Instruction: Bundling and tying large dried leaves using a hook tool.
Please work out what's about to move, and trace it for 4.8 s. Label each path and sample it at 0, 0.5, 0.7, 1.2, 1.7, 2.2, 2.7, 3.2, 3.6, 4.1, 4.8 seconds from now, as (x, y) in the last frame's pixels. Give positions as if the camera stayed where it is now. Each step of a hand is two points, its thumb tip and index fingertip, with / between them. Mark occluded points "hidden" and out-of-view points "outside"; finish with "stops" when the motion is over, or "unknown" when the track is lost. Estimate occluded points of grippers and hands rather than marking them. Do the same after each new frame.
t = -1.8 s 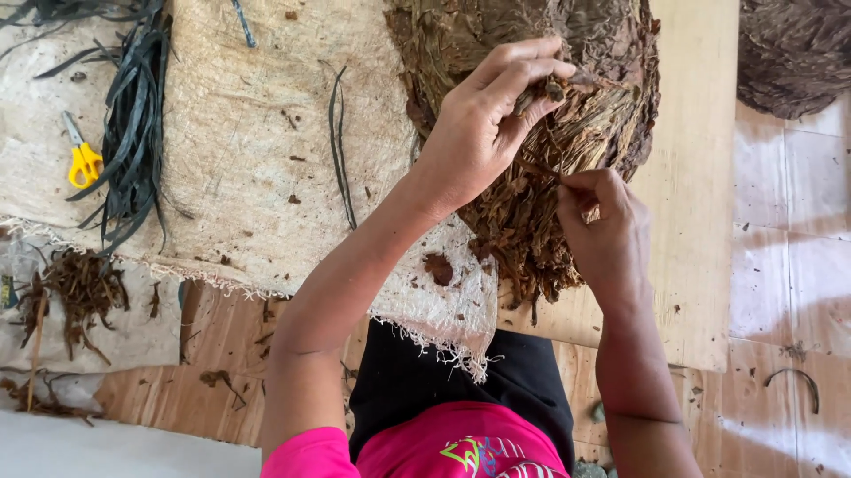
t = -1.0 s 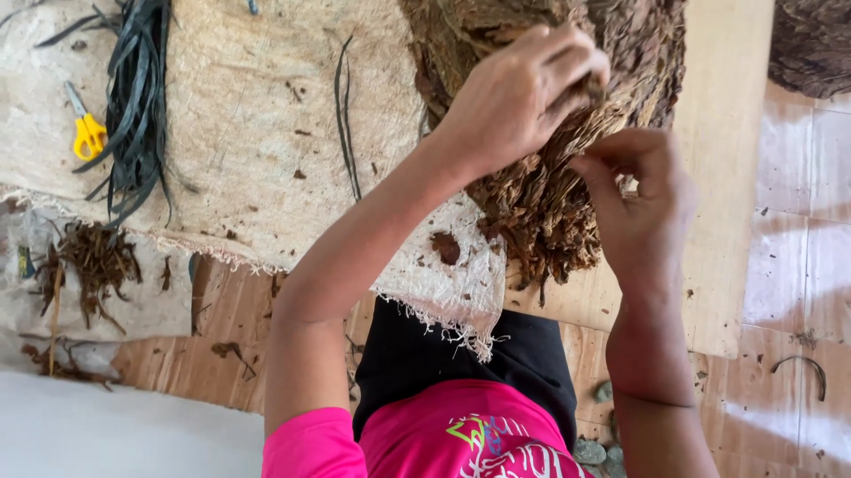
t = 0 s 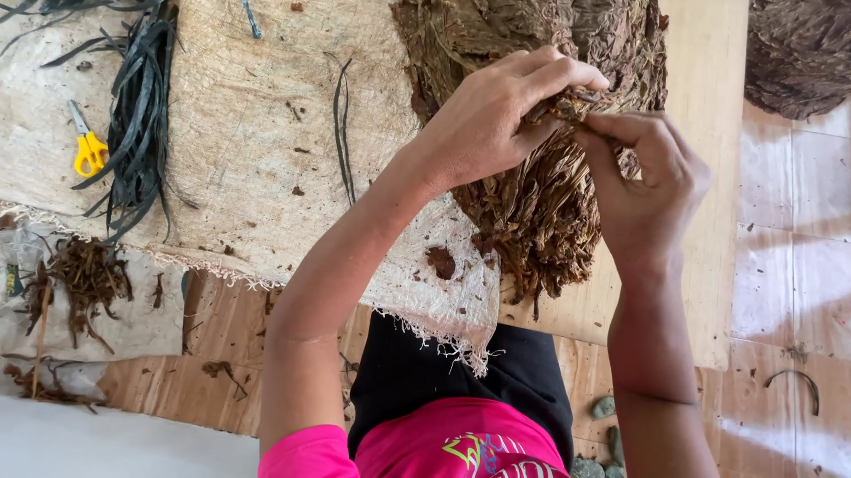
bundle of dried leaves: (558, 46) (547, 70) (551, 60) (549, 27) (552, 72) (554, 70) (562, 38) (557, 71) (551, 75) (547, 74) (563, 15)
left hand: (554, 118)/(598, 89) (562, 107)/(567, 72) (564, 101)/(568, 70) (557, 120)/(581, 90) (579, 130)/(593, 94) (573, 92)/(569, 46) (566, 101)/(577, 67) (587, 101)/(584, 63) (580, 97)/(574, 73) (571, 93)/(572, 73) (531, 142)/(577, 113)
right hand: (582, 127)/(596, 123) (525, 206)/(508, 196) (520, 221)/(499, 205) (567, 162)/(566, 152) (583, 107)/(606, 109) (550, 221)/(513, 207) (573, 152)/(579, 142) (562, 134)/(592, 140) (504, 208)/(499, 193) (520, 161)/(507, 154) (569, 156)/(559, 152)

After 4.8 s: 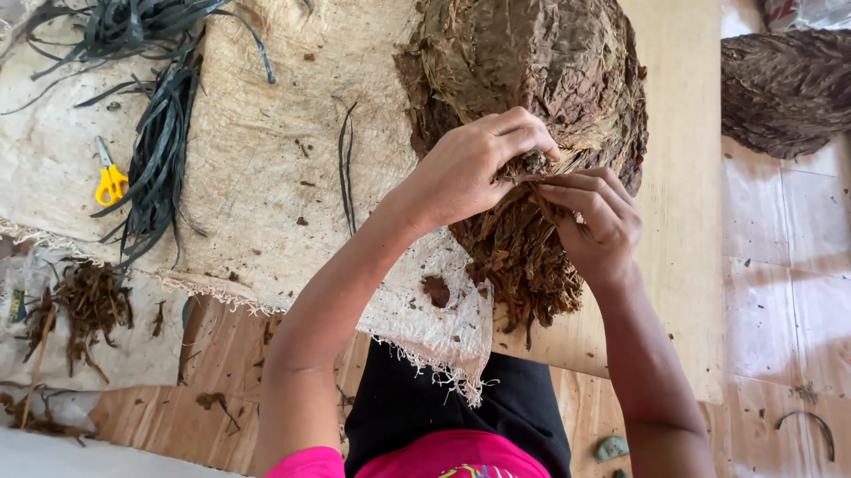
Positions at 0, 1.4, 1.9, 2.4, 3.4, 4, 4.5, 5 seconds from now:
bundle of dried leaves: (539, 73) (517, 90) (478, 69) (487, 70) (509, 104) (513, 114) (529, 69) (529, 69)
dark plastic tying strip: (344, 166) (344, 166) (345, 197) (329, 191) (619, 192) (575, 201) (572, 192) (505, 152)
left hand: (515, 180)/(554, 155) (337, 136)/(313, 112) (351, 190)/(338, 211) (331, 178)/(332, 180) (516, 180)/(518, 184) (492, 193)/(503, 186) (455, 189)/(461, 196) (482, 166)/(481, 158)
right hand: (551, 193)/(540, 189) (573, 85)/(566, 69) (558, 92)/(552, 74) (560, 97)/(555, 74) (523, 205)/(511, 191) (590, 211)/(600, 202) (601, 172)/(587, 178) (540, 173)/(524, 166)

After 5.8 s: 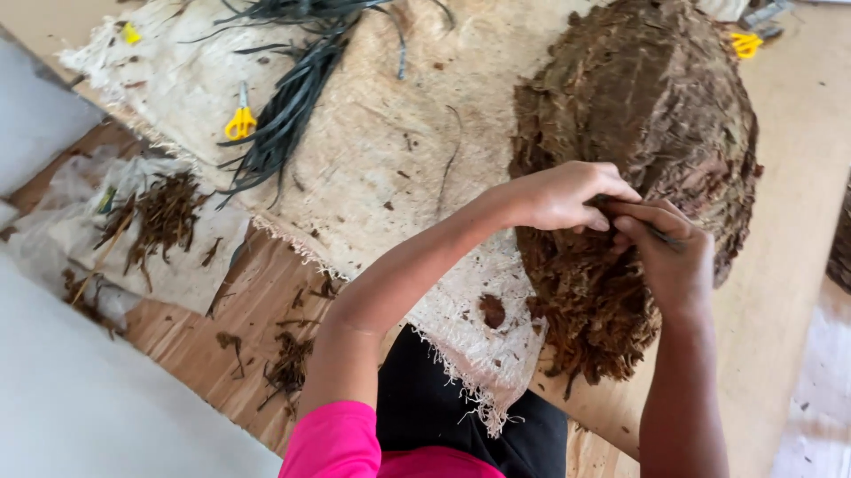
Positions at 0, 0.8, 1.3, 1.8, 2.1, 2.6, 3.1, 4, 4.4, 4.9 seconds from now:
dark plastic tying strip: (612, 206) (618, 226) (631, 229) (643, 221) (631, 220) (626, 236) (610, 237) (603, 246) (618, 229) (636, 223)
left hand: (611, 225)/(639, 202) (615, 225)/(614, 221) (612, 213)/(638, 211) (625, 232)/(625, 229) (628, 218)/(628, 234) (630, 229)/(624, 237) (579, 223)/(577, 222) (569, 232)/(551, 238) (581, 230)/(559, 234) (619, 245)/(634, 217)
right hand: (616, 216)/(614, 208) (635, 211)/(631, 209) (654, 203)/(649, 210) (642, 241)/(681, 206) (639, 228)/(642, 212) (633, 239)/(633, 233) (646, 270)/(649, 271) (663, 236)/(653, 255) (687, 226)/(668, 236) (675, 197)/(654, 202)

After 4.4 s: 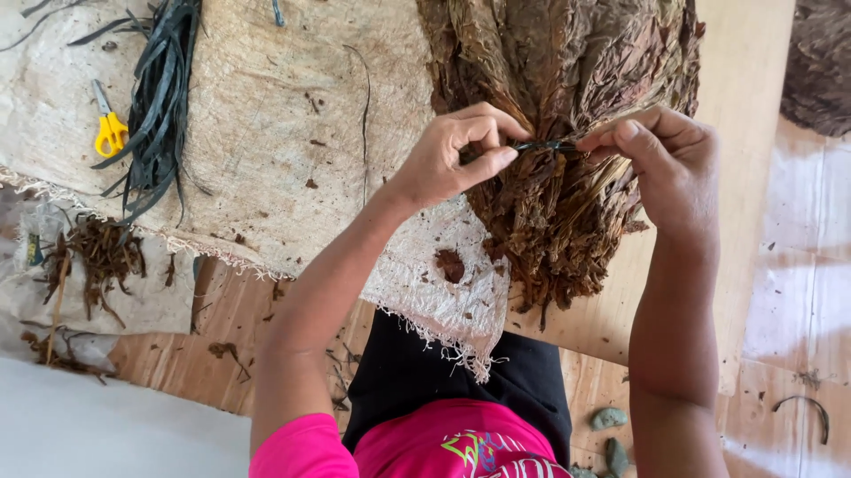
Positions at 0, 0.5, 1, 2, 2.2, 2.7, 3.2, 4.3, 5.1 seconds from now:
bundle of dried leaves: (558, 60) (558, 60) (558, 60) (558, 60) (558, 60) (558, 60) (638, 28) (776, 133) (732, 135)
dark plastic tying strip: (545, 145) (563, 133) (566, 148) (523, 163) (531, 148) (547, 151) (546, 152) (541, 287) (531, 285)
left hand: (508, 156)/(486, 167) (552, 161)/(559, 127) (549, 160)/(556, 147) (535, 157)/(533, 157) (540, 148)/(533, 141) (549, 142)/(542, 133) (518, 143)/(508, 138) (642, 162)/(613, 147) (647, 115)/(676, 89)
right hand: (616, 122)/(599, 138) (598, 91)/(578, 103) (556, 159)/(558, 136) (553, 134)/(552, 118) (540, 172)/(553, 154) (566, 163)/(569, 166) (566, 209)/(564, 201) (622, 264)/(615, 259) (645, 124)/(663, 105)

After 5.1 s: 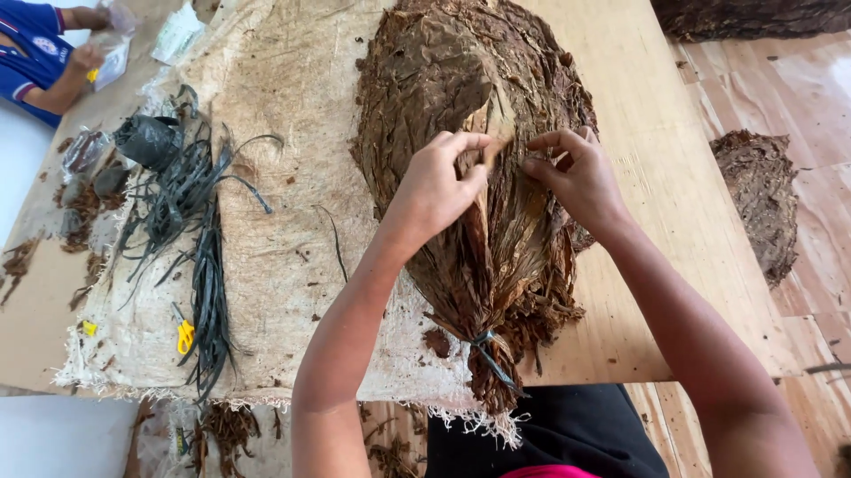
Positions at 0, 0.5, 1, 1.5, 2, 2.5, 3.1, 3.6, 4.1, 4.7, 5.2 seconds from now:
bundle of dried leaves: (479, 193) (477, 189) (472, 182) (464, 185) (465, 179) (470, 180) (460, 188) (471, 181) (464, 180) (455, 184) (454, 185)
left hand: (483, 177)/(496, 149) (479, 145)/(476, 115) (429, 160)/(447, 130) (428, 141)/(426, 108) (425, 146)/(424, 102) (423, 149)/(442, 130) (472, 144)/(464, 133) (418, 156)/(430, 115) (420, 158)/(438, 125) (463, 149)/(464, 143) (415, 160)/(418, 118)
right hand: (522, 168)/(527, 148) (513, 117)/(502, 110) (531, 122)/(541, 127) (504, 125)/(490, 122) (517, 125)/(528, 116) (524, 136)/(537, 124) (464, 108)/(454, 100) (545, 134)/(560, 139) (539, 131)/(555, 110) (459, 105)/(444, 90) (550, 132)/(561, 137)

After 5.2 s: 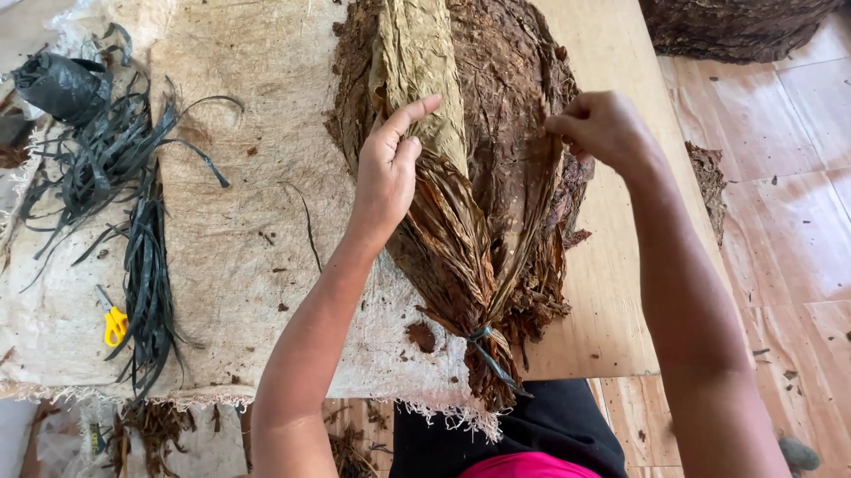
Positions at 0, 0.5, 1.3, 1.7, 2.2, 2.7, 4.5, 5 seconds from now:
bundle of dried leaves: (452, 173) (455, 177) (446, 176) (439, 173) (382, 180) (460, 125) outside outside
dark plastic tying strip: (479, 336) (478, 337) (472, 334) (477, 338) (402, 314) hidden hidden hidden
left hand: (417, 141)/(425, 94) (479, 135)/(470, 123) (393, 123)/(408, 117) (428, 121)/(441, 123) (357, 110)/(356, 114) (441, 65)/(431, 54) (760, 290)/(746, 249) (752, 291)/(747, 248)
right hand: (551, 125)/(560, 131) (463, 63)/(471, 71) (528, 107)/(538, 111) (476, 78)/(481, 64) (512, 133)/(505, 121) (472, 346)/(479, 335) outside outside

